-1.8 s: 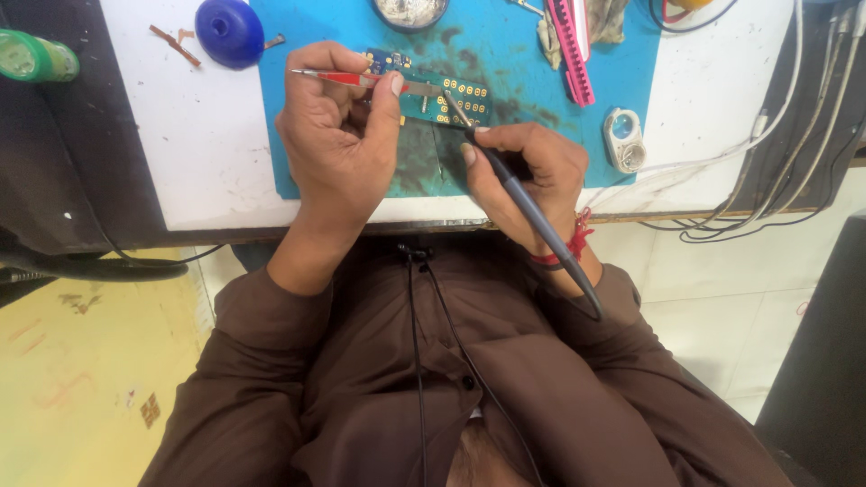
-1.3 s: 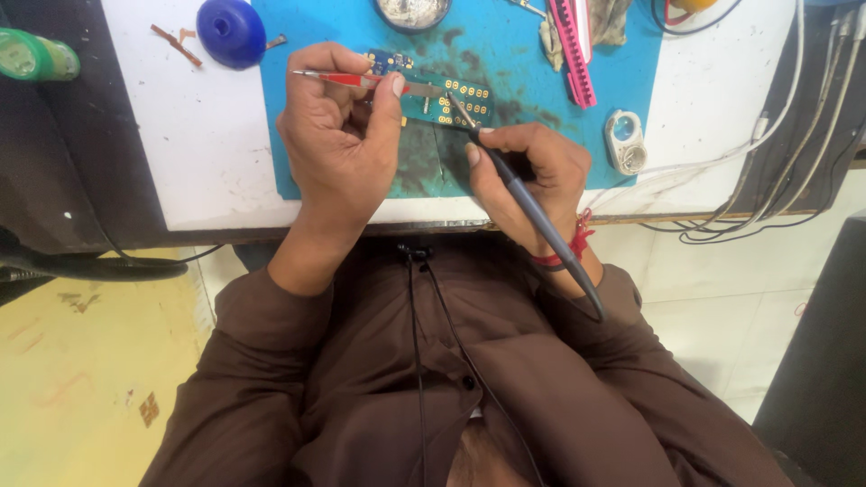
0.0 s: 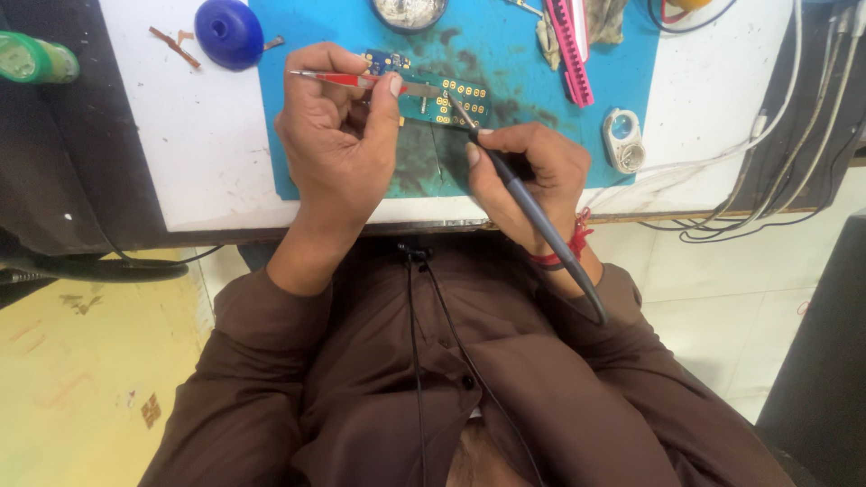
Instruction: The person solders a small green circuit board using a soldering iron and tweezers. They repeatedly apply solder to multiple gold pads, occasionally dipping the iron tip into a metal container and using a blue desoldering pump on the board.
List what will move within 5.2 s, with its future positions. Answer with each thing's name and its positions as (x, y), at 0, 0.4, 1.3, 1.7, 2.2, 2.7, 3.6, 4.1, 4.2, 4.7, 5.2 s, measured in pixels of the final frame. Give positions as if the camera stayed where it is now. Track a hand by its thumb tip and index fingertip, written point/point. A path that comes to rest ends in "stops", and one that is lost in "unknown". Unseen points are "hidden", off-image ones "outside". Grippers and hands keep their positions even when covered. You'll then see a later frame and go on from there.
grey soldering iron: (522, 196) (523, 198) (523, 198) (521, 195) (528, 187) (583, 168) (507, 169) (499, 177) (516, 177) (521, 193) (504, 187)
red tweezers: (360, 81) (361, 82) (361, 81) (360, 80) (358, 81) (351, 88) (339, 174) (299, 160) (313, 174) (329, 97) (327, 93)
green circuit board: (437, 103) (437, 103) (437, 103) (437, 103) (437, 103) (437, 103) (441, 102) (415, 101) stops
blue circuit board: (384, 64) (384, 64) (384, 64) (384, 64) (384, 64) (384, 64) (369, 87) (340, 52) stops
left hand: (392, 78)/(360, 68) (393, 76)/(359, 69) (392, 77)/(360, 68) (393, 76)/(359, 69) (388, 77)/(353, 66) (376, 88)/(333, 73) (353, 169)/(351, 161) (323, 152)/(319, 136) (348, 161)/(334, 151) (360, 92)/(346, 85) (360, 85)/(343, 83)
right hand: (476, 148)/(488, 136) (474, 149)/(487, 141) (476, 147)/(489, 139) (475, 146)/(489, 135) (487, 139)/(503, 121) (537, 103)/(550, 103) (467, 142)/(487, 88) (454, 142)/(484, 92) (471, 137)/(501, 91) (467, 150)/(479, 137) (455, 152)/(467, 139)

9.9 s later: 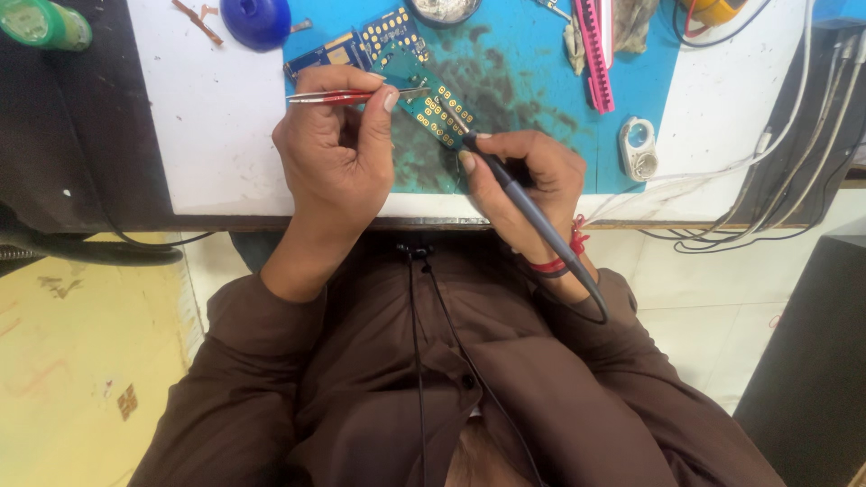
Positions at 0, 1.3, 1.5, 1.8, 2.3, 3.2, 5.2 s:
grey soldering iron: (518, 196) hidden hidden hidden (727, 402) (541, 193) (464, 73)
red tweezers: (356, 95) (346, 105) (322, 104) (321, 62) (324, 154) (326, 158) (297, 32)
left hand: (389, 89)/(373, 85) (376, 96)/(362, 88) (346, 96)/(342, 92) (355, 94)/(358, 80) (337, 172)/(311, 129) (349, 156)/(341, 137) (363, 17)/(351, 9)
right hand: (469, 158)/(483, 142) outside (865, 245)/outside (832, 214)/outside (642, 171)/(707, 138) (488, 156)/(520, 119) (416, 29)/outside

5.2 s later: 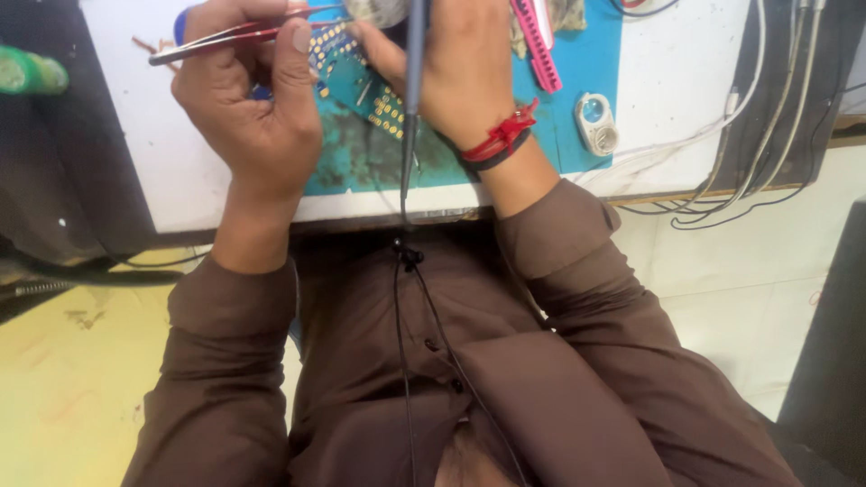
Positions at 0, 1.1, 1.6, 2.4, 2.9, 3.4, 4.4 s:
grey soldering iron: (414, 68) (411, 103) (410, 107) (409, 115) (414, 113) (412, 112) hidden
red tweezers: (241, 35) (287, 67) (265, 48) (270, 49) (253, 54) (298, 76) (244, 47)
round metal tin: (377, 8) (364, 43) (359, 47) (355, 52) (356, 48) (357, 48) (388, 27)
left hand: (298, 17)/(286, 11) (320, 41)/(310, 44) (310, 38)/(296, 38) (308, 40)/(297, 44) (301, 40)/(289, 38) (331, 53)/(316, 54) (283, 42)/(274, 46)
right hand: (364, 33)/outside (363, 76)/(380, 14) (353, 79)/(371, 14) stops

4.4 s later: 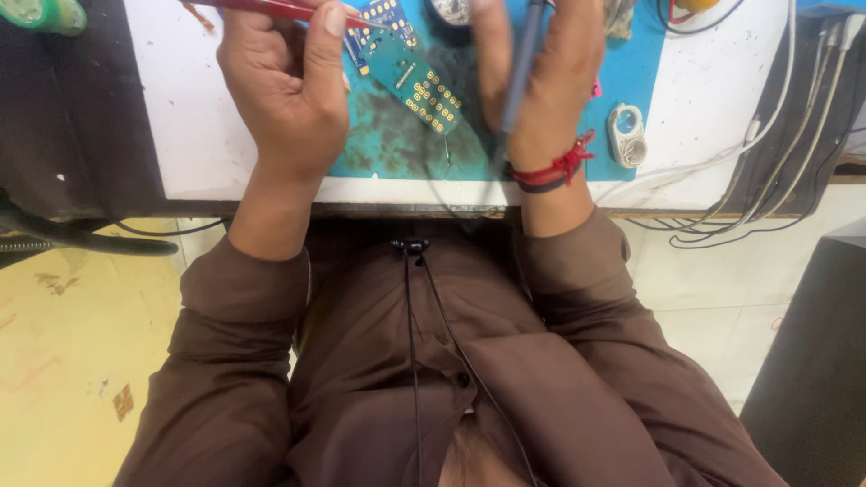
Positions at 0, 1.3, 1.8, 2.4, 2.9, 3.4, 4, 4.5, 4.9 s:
red tweezers: (291, 9) (334, 48) (330, 48) (328, 46) stops
left hand: (333, 9)/(323, 13) (379, 51)/(370, 58) (374, 48)/(367, 57) (374, 45)/(366, 54) (374, 45)/(366, 53) (373, 44)/(364, 49) stops

